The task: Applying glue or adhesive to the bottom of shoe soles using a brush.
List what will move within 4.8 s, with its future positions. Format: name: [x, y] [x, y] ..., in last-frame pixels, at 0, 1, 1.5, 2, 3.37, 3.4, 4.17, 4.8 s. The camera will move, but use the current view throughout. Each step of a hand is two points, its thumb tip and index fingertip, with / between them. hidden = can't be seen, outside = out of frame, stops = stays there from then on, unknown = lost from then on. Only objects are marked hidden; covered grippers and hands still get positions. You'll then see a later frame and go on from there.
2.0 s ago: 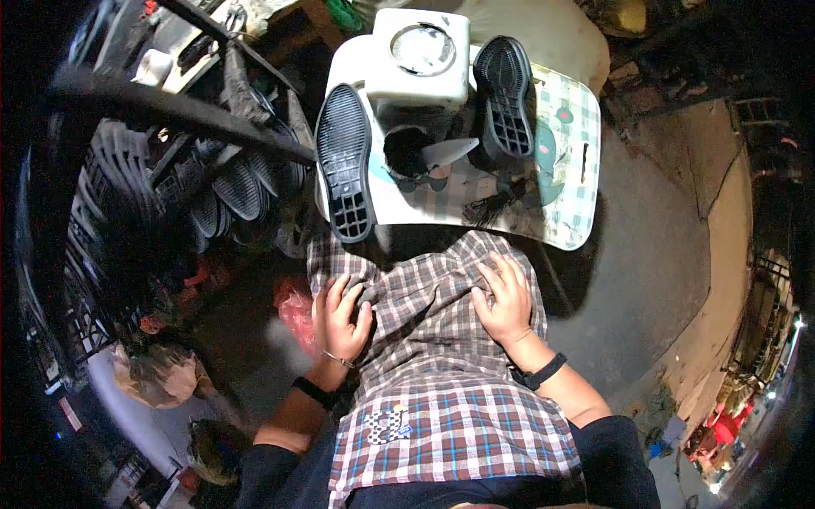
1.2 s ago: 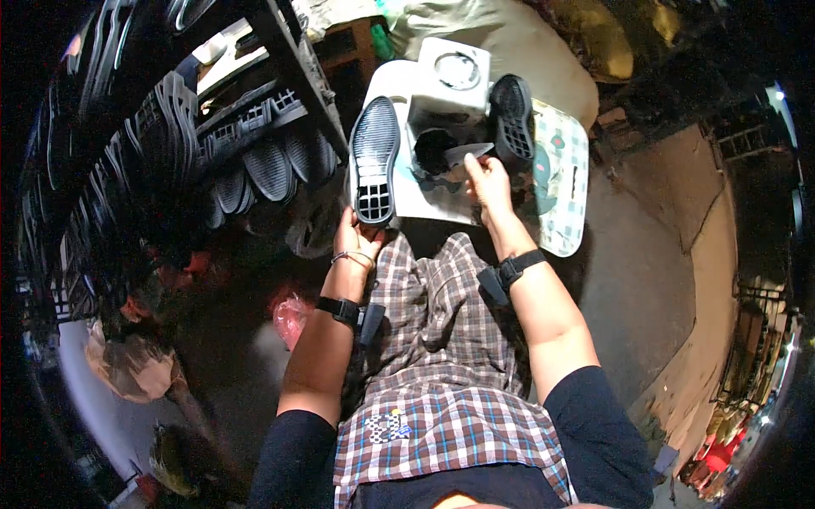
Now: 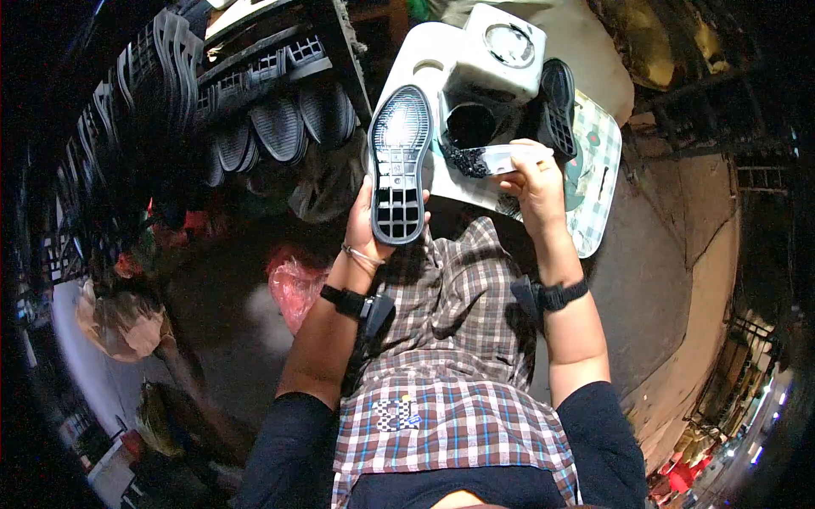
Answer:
black rubber shoe sole: [400, 163] [437, 208] [444, 219] [425, 271] [411, 246] [411, 247] [410, 247] [399, 230]
glue brush with translucent white handle: [497, 159] [476, 271] [462, 319] [490, 268] [429, 177] [430, 179] [419, 176] [497, 143]
left hand: [364, 176]/[408, 170] [389, 212]/[452, 217] [399, 218]/[452, 225] [380, 269]/[437, 274] [386, 261]/[429, 255] [386, 262]/[430, 255] [385, 262]/[430, 257] [385, 260]/[420, 243]
right hand: [510, 156]/[508, 145] [483, 255]/[477, 241] [468, 298]/[461, 284] [497, 260]/[493, 249] [446, 191]/[430, 180] [447, 191]/[432, 179] [439, 184]/[424, 171] [507, 148]/[501, 140]

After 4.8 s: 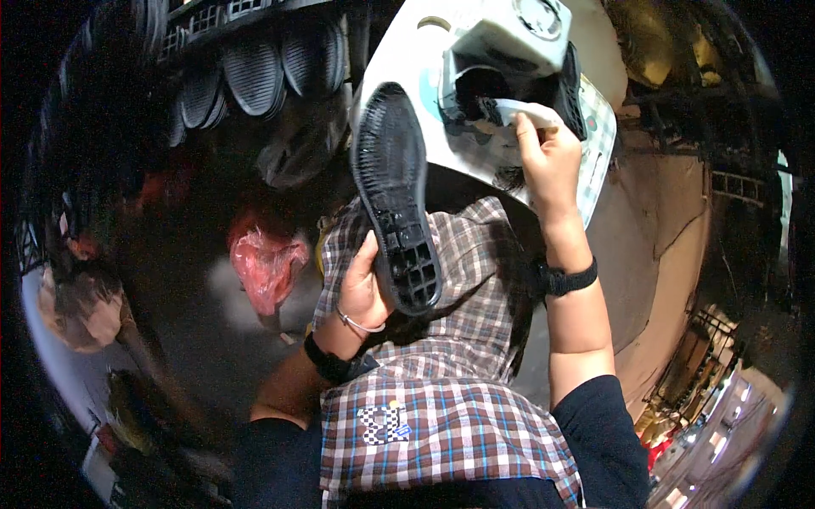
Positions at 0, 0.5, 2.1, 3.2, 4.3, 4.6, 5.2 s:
black rubber shoe sole: [395, 197] [345, 140] [482, 278] [437, 291] [458, 318] [460, 317] [473, 325]
glue brush with translucent white handle: [517, 112] [503, 107] [499, 285] [487, 106] [475, 301] [485, 287] [524, 266]
left hand: [373, 231]/[412, 214] [365, 176]/[362, 156] [475, 290]/[478, 247] [351, 228]/[393, 211] [394, 248]/[445, 257] [394, 248]/[443, 258] [412, 259]/[459, 257]
right hand: [521, 119]/[515, 110] [510, 109]/[503, 102] [497, 297]/[498, 284] [495, 110]/[490, 102] [496, 295]/[490, 289] [501, 291]/[492, 286] [535, 277]/[532, 268]

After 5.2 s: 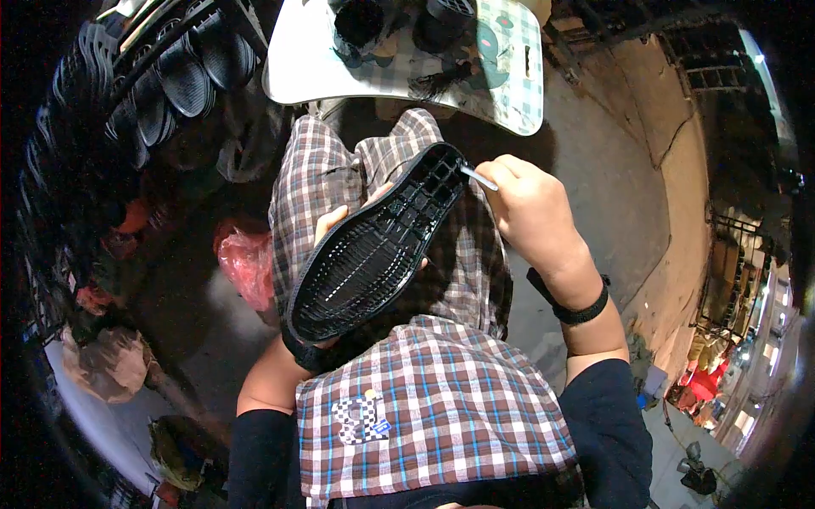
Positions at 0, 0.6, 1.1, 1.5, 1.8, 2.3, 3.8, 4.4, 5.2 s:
black rubber shoe sole: [379, 246] [354, 245] [337, 114] [433, 17] [511, 38] [502, 51] [523, 47] stops
glue brush with translucent white handle: [476, 177] [511, 145] [489, 158] [541, 142] [581, 154] [583, 157] [527, 105] [531, 108] [555, 130]
black rubber shoe sole: [451, 5] [451, 5] [451, 5] [451, 5] [451, 5] [451, 5] [451, 5] [451, 5] outside
left hand: [343, 206]/[398, 190] [336, 199]/[390, 182] [301, 134]/[362, 127] [366, 47]/[428, 48] [449, 32]/[499, 46] [499, 53]/[500, 66] [311, 135]/[315, 121] [322, 102]/[322, 89] [407, 5]/[387, 18]
right hand: [496, 188]/[485, 176] [516, 151]/[507, 145] [510, 162]/[498, 149] [554, 156]/[550, 134] [594, 178]/[590, 164] [599, 174]/[583, 162] [545, 119]/[537, 113] [545, 117]/[534, 112] [567, 139]/[558, 130]

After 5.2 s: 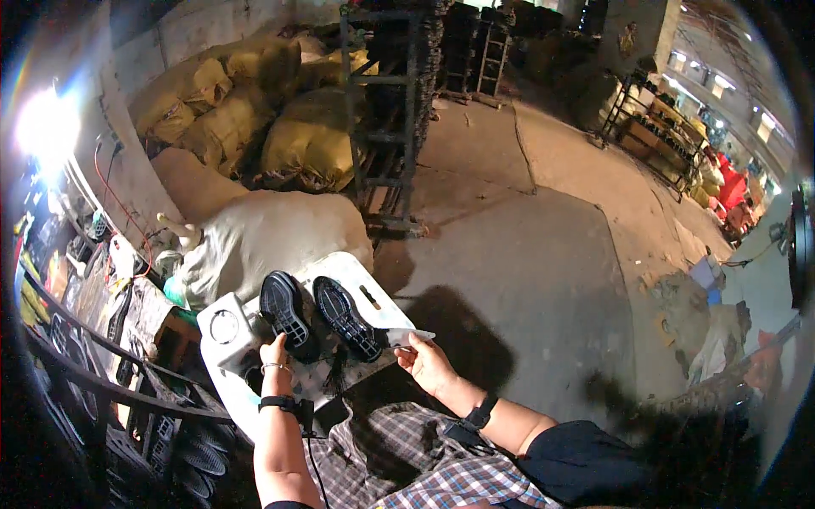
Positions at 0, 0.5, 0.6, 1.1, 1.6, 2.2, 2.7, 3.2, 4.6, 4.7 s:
glue brush with translucent white handle: [404, 337] [382, 328] [368, 333] [334, 345] [283, 369] [291, 405] [292, 407] [297, 438] [288, 421] [286, 429]
black rubber shoe sole: [284, 310] [300, 356] [312, 383] [290, 464] [289, 471] [292, 461] [306, 454] [301, 453] [285, 452] [285, 450]
left hand: [282, 327]/[281, 342] [294, 388]/[304, 377] [309, 414]/[319, 399] [311, 493]/[308, 462] [302, 496]/[306, 471] [305, 479]/[289, 450] [321, 478]/[303, 446] [274, 472]/[303, 439] [269, 465]/[280, 441] [268, 462]/[278, 438]
right hand: [414, 334]/[406, 334] [396, 328]/[387, 330] [384, 332]/[373, 335] [338, 342]/[335, 345] [287, 371]/[280, 366] [286, 393]/[285, 395] [290, 406]/[289, 404] [291, 425]/[286, 422] [285, 409]/[285, 409] [285, 421]/[282, 420]

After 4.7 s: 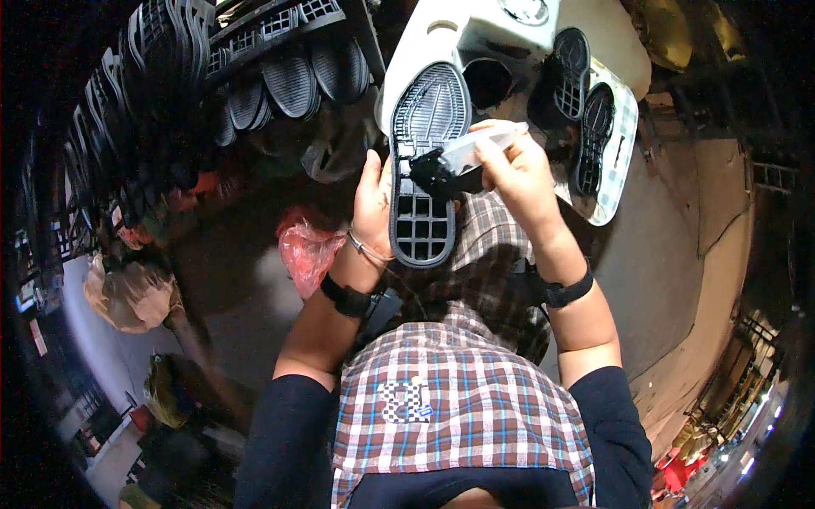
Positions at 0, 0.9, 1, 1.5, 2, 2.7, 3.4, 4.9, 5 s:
glue brush with translucent white handle: [466, 151] [481, 159] [502, 127] [467, 197] [496, 211] [520, 244] [533, 230] [530, 102] [544, 107]
black rubber shoe sole: [427, 165] [445, 180] [456, 189] [437, 163] [440, 172] [479, 265] [486, 274] [437, 232] [434, 233]
left hand: [372, 153]/[424, 144] [391, 162]/[451, 166] [395, 170]/[455, 173] [388, 142]/[447, 143] [403, 145]/[452, 154] [456, 241]/[496, 260] [458, 256]/[500, 275] [443, 257]/[462, 229] [440, 253]/[461, 226]
right hand: [481, 145]/[472, 139] [490, 151]/[482, 146] [514, 120]/[503, 118] [474, 192]/[463, 195] [504, 215]/[494, 201] [533, 251]/[525, 239] [541, 233]/[534, 224] [543, 100]/[529, 104] [557, 102]/[540, 103]

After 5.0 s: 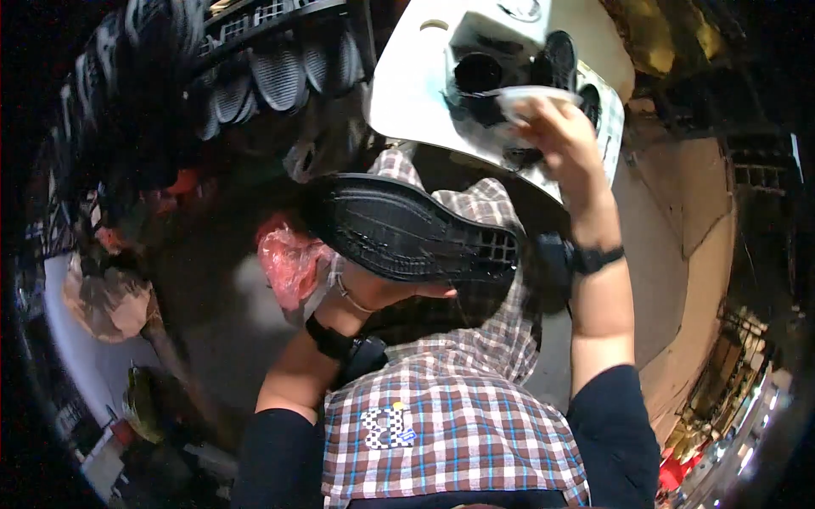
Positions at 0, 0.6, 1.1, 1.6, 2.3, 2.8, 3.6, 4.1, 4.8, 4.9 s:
glue brush with translucent white handle: [525, 101] [488, 303] [441, 332] [423, 329] [502, 251] [494, 86] [479, 244] [473, 246] [505, 204] [510, 207]
black rubber shoe sole: [410, 234] [446, 278] [446, 264] [448, 264] [431, 268] [422, 257] [415, 257] [411, 261] [423, 265] [426, 268]
left hand: [416, 254]/[439, 228] [401, 212]/[461, 226] [407, 212]/[465, 230] [404, 226]/[456, 242] [396, 237]/[441, 228] [371, 233]/[423, 222] [371, 229]/[422, 220] [364, 234]/[419, 224] [378, 230]/[432, 221] [382, 234]/[436, 224]
right hand: [539, 94]/[520, 97] [483, 303]/[488, 293] [453, 343]/[446, 330] [439, 335]/[431, 327] [507, 254]/[504, 241] [496, 88]/[497, 82] [483, 249]/[477, 237] [485, 246]/[473, 236] [521, 208]/[509, 200] [525, 212]/[515, 205]

